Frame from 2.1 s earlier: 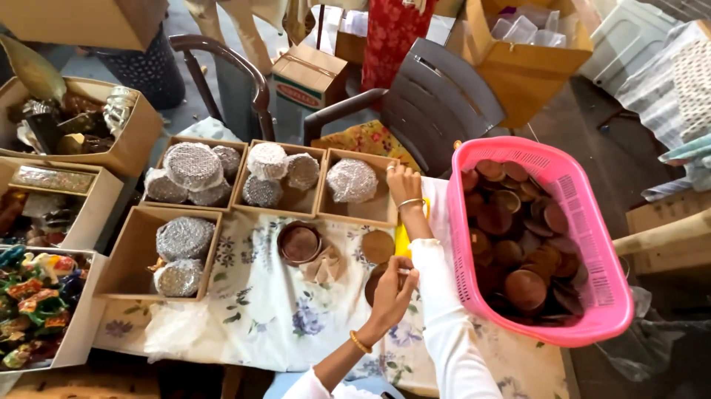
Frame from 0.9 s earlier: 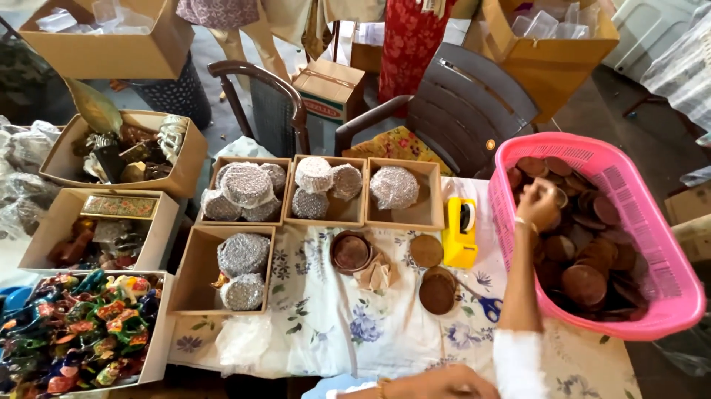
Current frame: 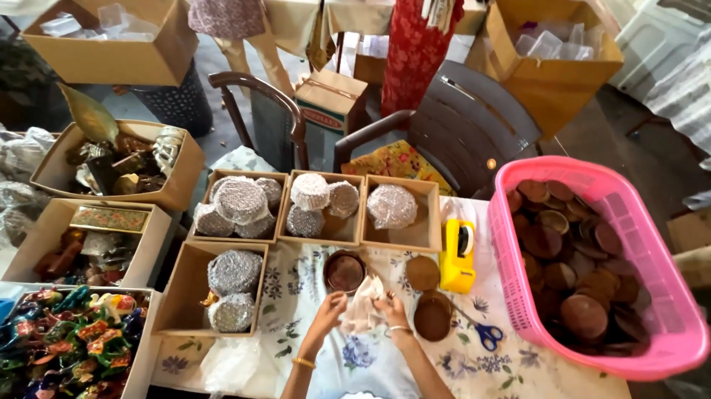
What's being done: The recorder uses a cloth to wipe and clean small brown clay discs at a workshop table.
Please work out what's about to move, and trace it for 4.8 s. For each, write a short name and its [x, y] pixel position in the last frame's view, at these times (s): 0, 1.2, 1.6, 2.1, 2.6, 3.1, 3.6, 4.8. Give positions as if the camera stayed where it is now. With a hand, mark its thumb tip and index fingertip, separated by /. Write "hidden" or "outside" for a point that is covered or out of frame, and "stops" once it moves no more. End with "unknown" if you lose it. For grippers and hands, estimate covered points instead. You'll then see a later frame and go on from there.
small beige wiping cloth: [362, 306] [441, 331] [479, 362] [493, 333] [365, 287] [379, 281] [345, 284] [366, 280]
brown clay disc: [422, 273] [422, 273] [487, 262] [517, 256] [402, 352] [376, 320] [350, 336] [386, 317]
left hand: [347, 302]/[344, 294] [361, 293]/[354, 270] [426, 273]/[411, 251] [408, 275]/[397, 263] [327, 289]/[348, 275] [353, 276]/[377, 270] [343, 284]/[358, 270] [363, 291]/[359, 267]
right hand: [376, 301]/[376, 294] [443, 320]/[438, 313] [472, 371]/[475, 366] [472, 339]/[469, 327] [361, 285]/[360, 269] [369, 295]/[374, 271] [342, 294]/[347, 269] [346, 293]/[346, 269]

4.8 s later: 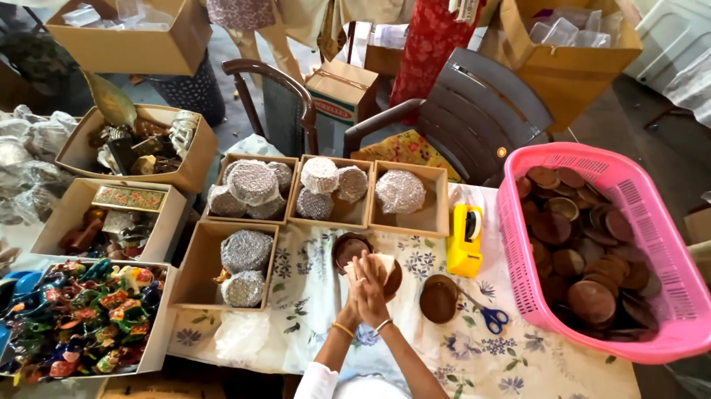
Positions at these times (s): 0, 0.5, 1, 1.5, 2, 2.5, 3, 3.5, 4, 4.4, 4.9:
small beige wiping cloth: [374, 266] [378, 267] [375, 272] [387, 273] [387, 271] [370, 288] [396, 281] [396, 277] [379, 292] [400, 275] [377, 304]
brown clay disc: [388, 277] [366, 271] [366, 275] [384, 298] [379, 289] [379, 311] [392, 306] [395, 304] [394, 302] [398, 294] [390, 314]
left hand: [372, 281]/[369, 258] [336, 271]/[376, 264] [335, 275]/[377, 268] [385, 283]/[376, 287] [388, 295]/[391, 294] [390, 307]/[388, 304] [398, 312]/[392, 311] [400, 308]/[396, 305] [402, 307]/[395, 303] [401, 305]/[395, 304] [402, 320]/[401, 327]
right hand: [356, 282]/[356, 259] [372, 279]/[379, 259] [368, 284]/[379, 263] [391, 270]/[393, 275] [392, 264]/[395, 260] [376, 281]/[379, 285] [403, 273]/[397, 280] [402, 271]/[399, 275] [397, 268]/[397, 276] [413, 266]/[405, 275] [384, 285]/[387, 286]

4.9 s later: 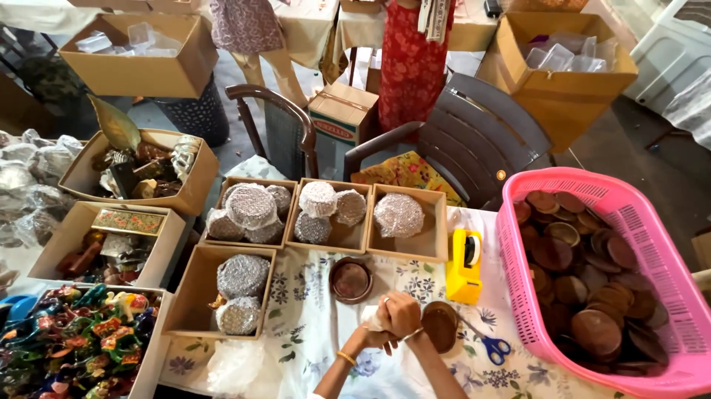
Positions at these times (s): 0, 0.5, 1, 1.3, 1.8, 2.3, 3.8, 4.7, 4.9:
small beige wiping cloth: [375, 320] [401, 281] [389, 295] [400, 290] [386, 318] [408, 293] hidden [402, 274] [394, 276]
brown clay disc: [389, 330] [393, 305] [397, 317] [397, 311] [392, 335] [408, 313] hidden [402, 286] [387, 292]
left hand: [401, 337]/[401, 344] [406, 319]/[402, 322] [404, 326]/[400, 330] [402, 317]/[401, 307] [406, 340]/[396, 343] [401, 328]/[399, 320] unknown
right hand: [382, 301]/[385, 301] [414, 272]/[406, 286] [389, 297]/[395, 298] [414, 277]/[404, 283] [406, 295]/[405, 300] [413, 287]/[417, 279] unknown

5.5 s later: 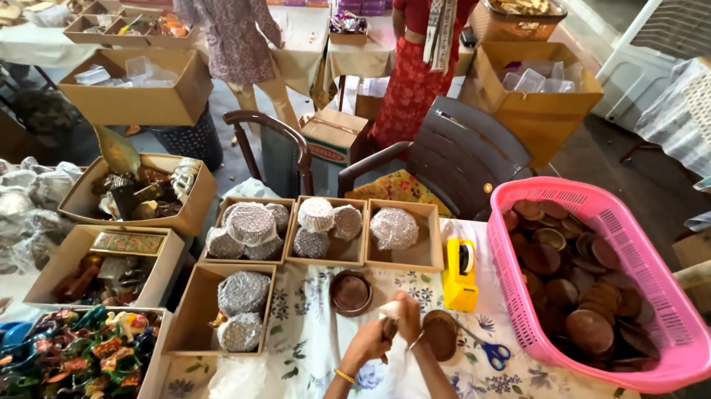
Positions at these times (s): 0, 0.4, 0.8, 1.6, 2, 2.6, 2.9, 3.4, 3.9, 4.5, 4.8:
small beige wiping cloth: [391, 309] [388, 318] [401, 306] [373, 323] [395, 306] [403, 327] [395, 348] [398, 343] [401, 342] [385, 337] [386, 341]
brown clay disc: [389, 328] [388, 344] [391, 315] [377, 336] [392, 320] [400, 350] [386, 357] [392, 353] [392, 349] [384, 352] [382, 365]
left hand: [389, 346]/[397, 332] [394, 348]/[396, 346] [394, 336]/[396, 330] [388, 348]/[388, 349] [404, 335]/[399, 340] [395, 328]/[408, 338] [368, 344]/[396, 345] [373, 349]/[390, 353] [377, 350]/[391, 354] [369, 347]/[382, 352] [367, 351]/[382, 357]
right hand: [398, 297]/[392, 304] [400, 307]/[396, 311] [407, 299]/[394, 309] [379, 321]/[373, 308] [407, 304]/[396, 307] [409, 334]/[399, 320] [395, 364]/[386, 354] [402, 360]/[387, 342] [399, 354]/[388, 338] [380, 352]/[374, 333] [378, 362]/[370, 346]

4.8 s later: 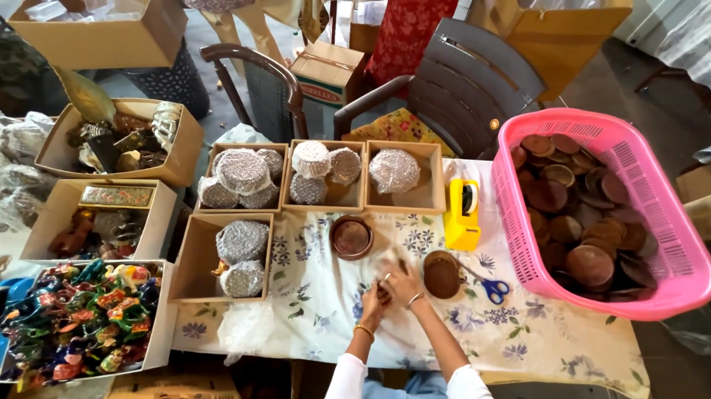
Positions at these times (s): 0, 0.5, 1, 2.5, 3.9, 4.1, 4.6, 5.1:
small beige wiping cloth: [389, 266] [392, 273] [374, 271] [402, 307] [395, 267] stops
brown clay disc: [386, 287] [394, 278] [389, 277] [393, 268] [395, 257] [396, 258] [396, 260] [393, 263]
brown clay disc: [441, 277] [441, 277] [441, 277] [441, 277] [441, 277] [447, 268] [460, 282] [460, 282]
left hand: [371, 276]/[385, 281] [369, 279]/[387, 287] [358, 279]/[378, 274] [382, 286]/[374, 279] [389, 268]/[392, 259] stops
right hand: [382, 285]/[373, 271] [387, 294]/[382, 276] [370, 284]/[366, 272] [412, 244]/[405, 236] [403, 237]/[408, 235] [409, 240]/[412, 239] unknown

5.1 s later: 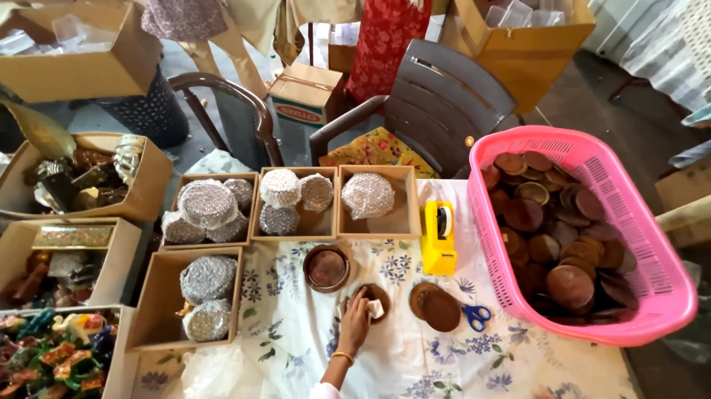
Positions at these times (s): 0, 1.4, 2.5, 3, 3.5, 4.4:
small beige wiping cloth: [373, 308] [375, 313] [376, 303] [369, 315] [407, 266] [430, 317]
brown clay disc: [371, 301] [366, 315] [363, 317] [369, 325] [403, 274] [407, 279]
left hand: [367, 309]/[368, 300] [364, 307]/[371, 297] [351, 311]/[350, 309] [363, 306]/[363, 314] [354, 313]/[368, 313] [359, 317]/[372, 317]
right hand: [491, 377]/[490, 371] [390, 312]/[381, 309] [358, 327]/[371, 290] [357, 333]/[377, 306] [408, 279]/[413, 273] [429, 327]/[433, 311]

